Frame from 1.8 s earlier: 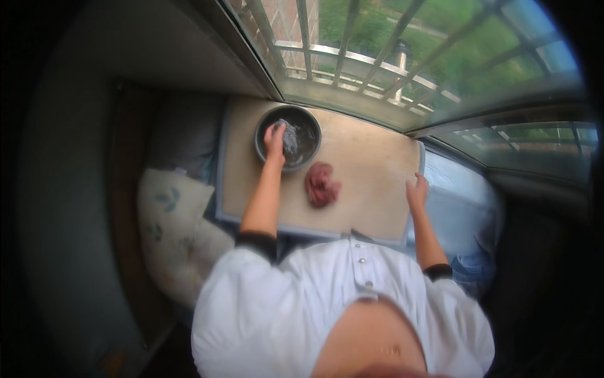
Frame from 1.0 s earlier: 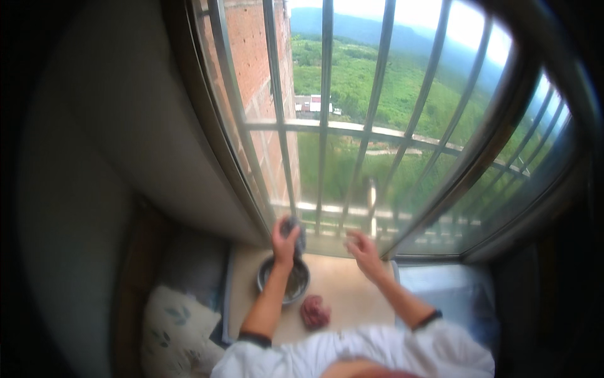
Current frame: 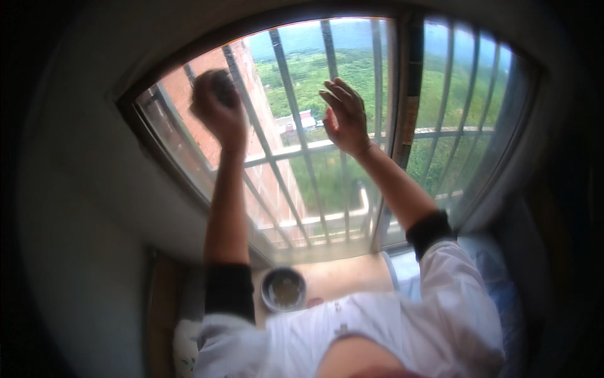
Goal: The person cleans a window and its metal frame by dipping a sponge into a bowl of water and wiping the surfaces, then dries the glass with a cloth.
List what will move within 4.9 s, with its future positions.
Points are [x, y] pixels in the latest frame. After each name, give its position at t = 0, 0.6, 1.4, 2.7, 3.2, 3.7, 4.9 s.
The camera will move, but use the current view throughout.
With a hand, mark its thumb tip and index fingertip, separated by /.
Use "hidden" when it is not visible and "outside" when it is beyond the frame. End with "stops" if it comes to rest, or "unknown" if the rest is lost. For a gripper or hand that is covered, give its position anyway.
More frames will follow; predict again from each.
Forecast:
dark gray scrubbing sponge: [220, 88] [371, 55] [345, 48] [357, 89] [356, 90] [356, 107] [362, 90]
long black strip of protective tape: [411, 113] [411, 113] [411, 113] [411, 123] [410, 120] [405, 157] [414, 110]
left hand: [235, 77]/[217, 67] [323, 96]/[312, 47] [359, 71]/[363, 47] [353, 119]/[366, 104] [351, 122]/[365, 108] [352, 121]/[362, 106] [358, 121]/[370, 107]
right hand: [333, 110]/[325, 91] [360, 51]/[381, 26] [415, 18]/[417, 18] [405, 19]/[413, 33] [406, 15]/[420, 23] [415, 16]/[423, 29] [433, 132]/[427, 147]

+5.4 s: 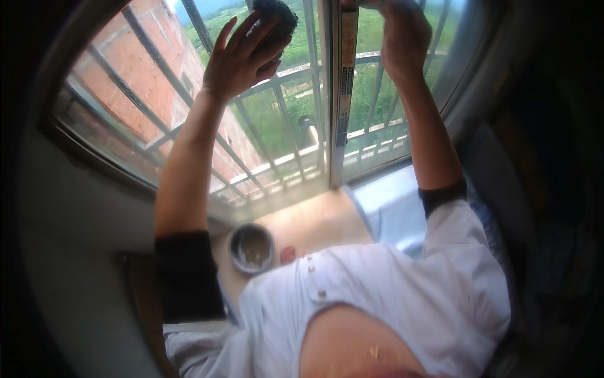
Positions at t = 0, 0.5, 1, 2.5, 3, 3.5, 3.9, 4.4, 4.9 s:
long black strip of protective tape: [348, 52] [357, 92] [363, 154] [346, 196] [349, 201] [334, 198] [344, 198] [332, 209] [307, 222]
left hand: [274, 57]/[289, 38] [270, 59]/[278, 40] [270, 56]/[284, 33] [284, 74]/[299, 59] [287, 74]/[302, 57] [288, 73]/[301, 60] [289, 74]/[302, 60] [290, 76]/[302, 61] [289, 69]/[305, 56]
right hand: [388, 4]/[375, 8] [395, 129]/[393, 147] [384, 219]/[389, 228] [332, 145]/[337, 148] [343, 152]/[347, 155] [337, 148]/[336, 152] [335, 144]/[338, 147] [354, 158]/[356, 163] [326, 188]/[331, 178]

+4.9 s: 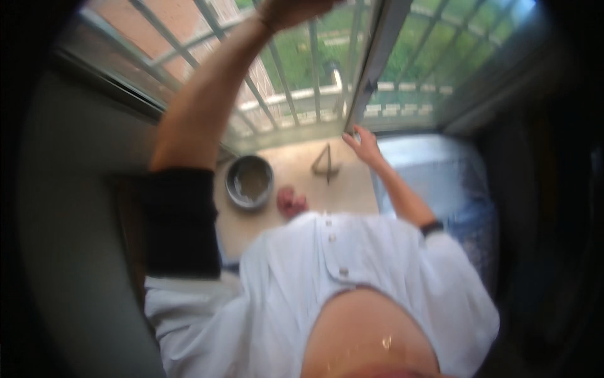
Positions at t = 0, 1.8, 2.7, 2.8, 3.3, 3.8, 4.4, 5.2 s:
left hand: outside [144, 25]/[118, 14] [139, 35]/[113, 25] stops

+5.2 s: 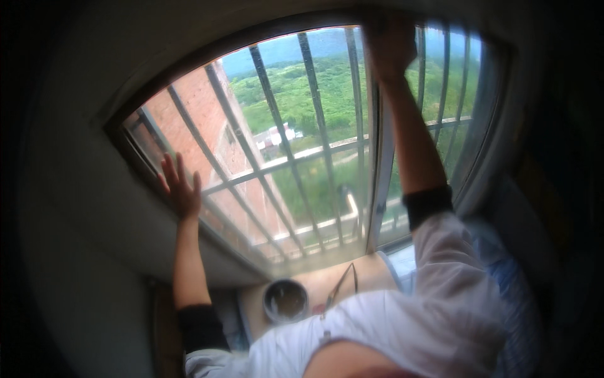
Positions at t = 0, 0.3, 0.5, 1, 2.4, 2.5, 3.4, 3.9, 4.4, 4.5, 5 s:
dark gray scrubbing sponge: [380, 26] [328, 28] [384, 25] [290, 34] [231, 182] [242, 181] [140, 131] [140, 119] [129, 123] [153, 108] [151, 107]
left hand: [197, 171]/[178, 153] [199, 169]/[180, 151] [200, 171]/[181, 152] [204, 166]/[185, 148] [217, 172]/[202, 148] [219, 171]/[213, 163] [126, 120]/[107, 125] [141, 106]/[133, 108] [124, 118]/[118, 121] [152, 96]/[146, 93] [148, 97]/[143, 90]
right hand: [364, 17]/[375, 8] [325, 20]/[334, 9] [356, 16]/[367, 9] [272, 22]/[282, 23] [220, 174]/[221, 163] [247, 135]/[243, 129] [314, 74]/[303, 64] stops

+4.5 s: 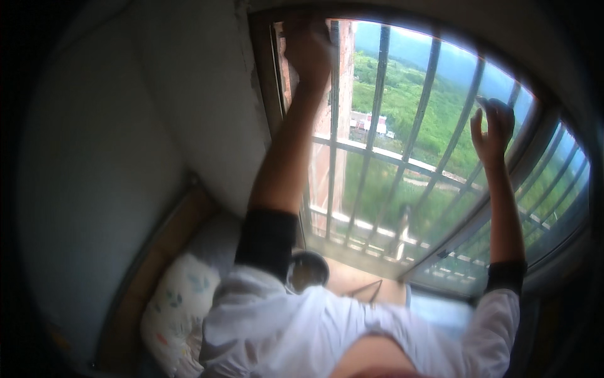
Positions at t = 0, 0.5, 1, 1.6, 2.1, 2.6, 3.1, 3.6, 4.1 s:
dark gray scrubbing sponge: [317, 30] [319, 28] [294, 27] [308, 27] [281, 26] [275, 27] [268, 28] [271, 65] [273, 93]
left hand: [321, 19]/[316, 12] [322, 17]/[320, 7] [292, 19]/[289, 9] [303, 17]/[302, 6] [276, 24]/[275, 11] [271, 17]/[265, 17] [264, 17]/[258, 17] [278, 64]/[268, 56] [278, 94]/[271, 90]

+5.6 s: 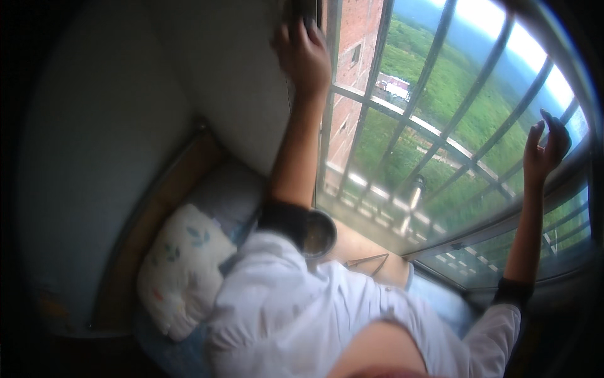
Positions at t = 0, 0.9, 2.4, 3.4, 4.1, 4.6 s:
dark gray scrubbing sponge: [307, 26] hidden [314, 18] outside [493, 11] [475, 4]
left hand: [312, 28]/[303, 20] [308, 3]/[298, 3] [317, 16]/[305, 9] outside [489, 12]/outside outside
right hand: [541, 119]/[542, 111] [538, 120]/[538, 111] [535, 123]/[537, 114] [530, 122]/[531, 112] [525, 123]/[527, 112] [517, 122]/[522, 113]

